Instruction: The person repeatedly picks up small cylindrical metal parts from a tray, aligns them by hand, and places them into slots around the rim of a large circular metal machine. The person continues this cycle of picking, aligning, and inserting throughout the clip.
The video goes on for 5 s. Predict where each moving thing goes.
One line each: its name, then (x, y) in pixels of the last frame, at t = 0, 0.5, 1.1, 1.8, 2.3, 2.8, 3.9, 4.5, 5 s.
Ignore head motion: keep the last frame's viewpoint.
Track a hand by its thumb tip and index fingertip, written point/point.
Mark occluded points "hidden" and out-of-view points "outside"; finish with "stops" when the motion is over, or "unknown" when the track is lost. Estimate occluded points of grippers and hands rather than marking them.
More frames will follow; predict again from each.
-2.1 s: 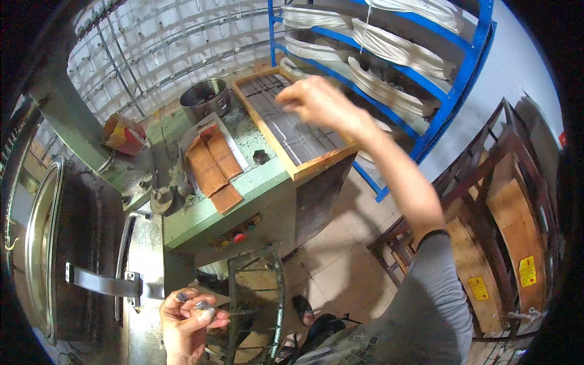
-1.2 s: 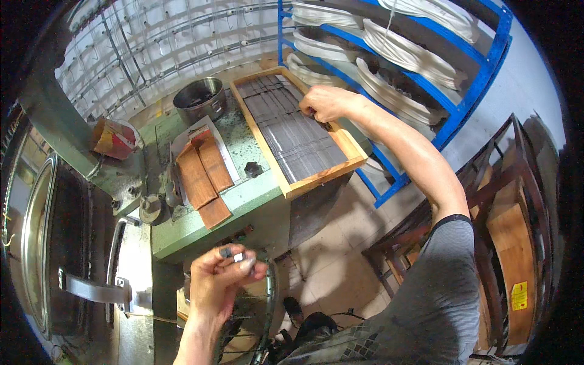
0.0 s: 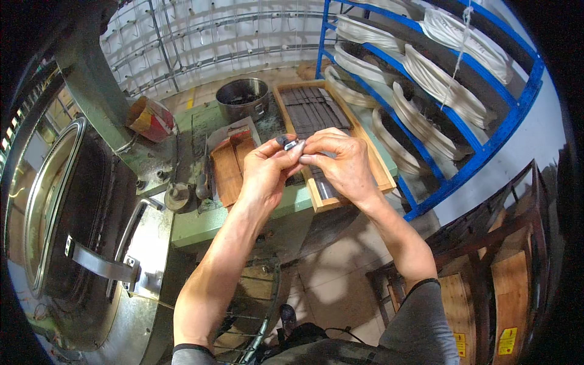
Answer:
thin stack of small metal parts: (291, 145) (293, 163) (280, 177) (189, 356) outside outside outside stops
thick stack of small metal parts: (312, 160) (321, 172) (282, 181) (195, 354) outside outside outside stops
left hand: (295, 147)/(293, 138) (299, 171)/(288, 146) (284, 191)/(266, 151) (192, 360)/(179, 334) outside outside outside stops
right hand: (306, 161)/(306, 150) (300, 183)/(292, 142) (285, 200)/(266, 168) outside/(169, 350) outside outside outside stops

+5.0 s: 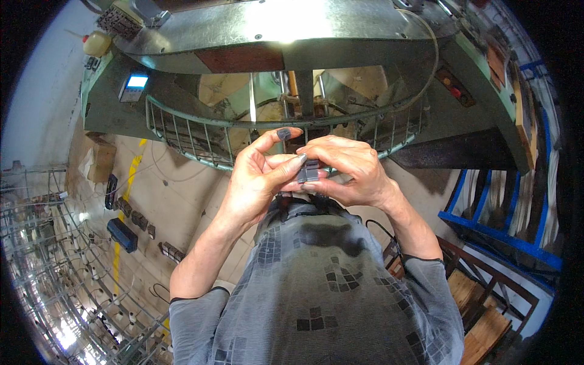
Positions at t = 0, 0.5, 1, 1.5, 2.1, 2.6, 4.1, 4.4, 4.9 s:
thin stack of small metal parts: (301, 172) (289, 156) (266, 82) (357, 9) (380, 9) (379, 11) hidden hidden hidden
thick stack of small metal parts: (312, 171) (317, 152) (318, 124) (366, 103) (408, 85) (401, 83) (277, 40) (269, 56) (293, 106)
left hand: (298, 156)/(295, 132) (286, 141)/(286, 121) (280, 84)/(273, 61) (373, 17)/outside (398, 19)/(381, 3) (397, 21)/(379, 5) (269, 39)/(272, 17) (263, 61)/(276, 29) (292, 114)/(294, 74)
right hand: (308, 183)/(308, 153) (313, 166)/(312, 135) (312, 139)/(314, 110) (360, 115)/(365, 93) (403, 96)/(404, 73) (399, 95)/(398, 72) (270, 56)/(268, 22) (265, 75)/(263, 37) (283, 129)/(282, 88)

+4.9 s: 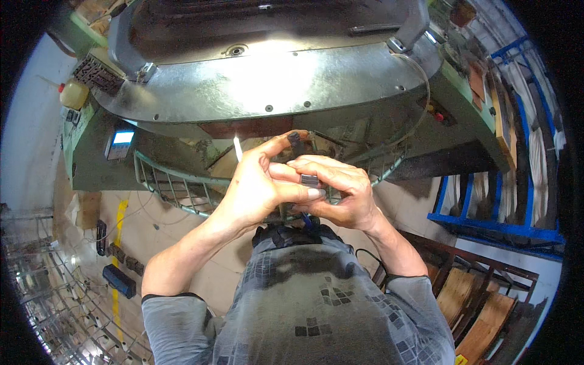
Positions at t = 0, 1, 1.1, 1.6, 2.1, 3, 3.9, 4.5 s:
thick stack of small metal parts: (310, 181) (335, 213) (335, 213) (325, 176) (299, 18) outside outside outside
left hand: (313, 193)/(302, 141) (331, 194)/(323, 172) (331, 194)/(322, 174) (323, 177)/(305, 148) (286, 25)/(284, 11) outside outside outside
right hand: (302, 203)/(299, 165) (326, 227)/(325, 197) (326, 227)/(325, 197) (316, 195)/(316, 156) (280, 21)/(277, 5) outside outside outside

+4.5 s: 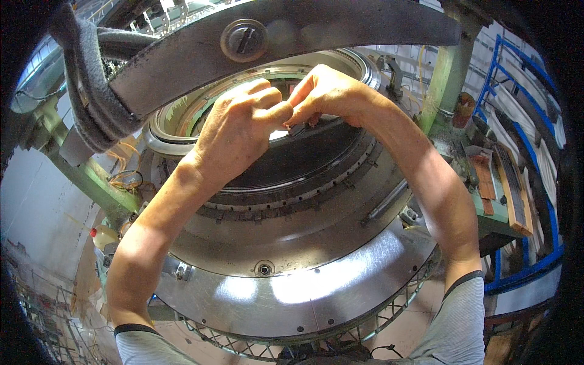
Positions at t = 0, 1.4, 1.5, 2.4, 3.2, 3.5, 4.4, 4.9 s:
left hand: (269, 122)/(283, 113) (294, 122)/(326, 111) (296, 121)/(329, 110) (300, 117)/(312, 113) (317, 115)/(337, 107) (319, 113)/(338, 106) (320, 112)/(328, 106) (316, 114)/(330, 106)
right hand: (289, 124)/(288, 120) (304, 113)/(308, 114) (307, 112)/(309, 113) (319, 112)/(311, 109) (329, 104)/(323, 105) (327, 103)/(323, 104) (334, 106)/(328, 104) (335, 105)/(327, 102)

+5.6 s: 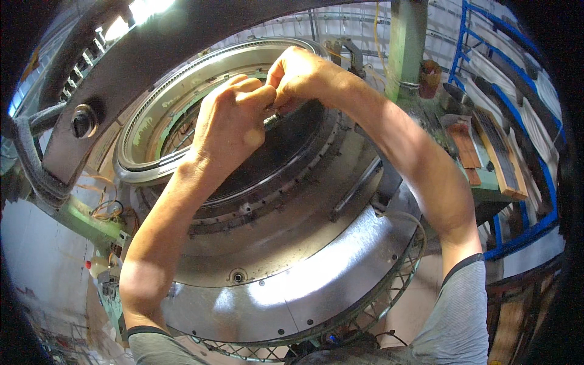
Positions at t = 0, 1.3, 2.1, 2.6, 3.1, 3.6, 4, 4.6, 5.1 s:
left hand: (256, 117)/(262, 107) (264, 109)/(262, 105) (261, 107)/(259, 94) (243, 188)/(239, 162) (266, 245)/(265, 235) (269, 249)/(269, 240) (271, 249)/(272, 239) (270, 244)/(269, 234) (271, 244)/(273, 232)
right hand: (276, 106)/(269, 99) (273, 101)/(269, 95) (266, 96)/(272, 85) (242, 137)/(235, 103) (241, 147)/(232, 126) (240, 149)/(233, 132) (245, 143)/(238, 132) (262, 136)/(253, 121) (251, 136)/(247, 119)

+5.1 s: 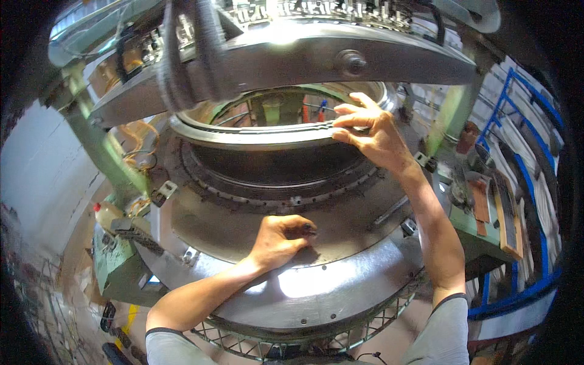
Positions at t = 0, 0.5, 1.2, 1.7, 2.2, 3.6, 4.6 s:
right hand: (331, 139)/(331, 123) (285, 151)/(282, 138) (341, 142)/(336, 120) (343, 143)/(335, 120) (353, 144)/(339, 119) (315, 129)/(313, 121) (350, 130)/(343, 116)

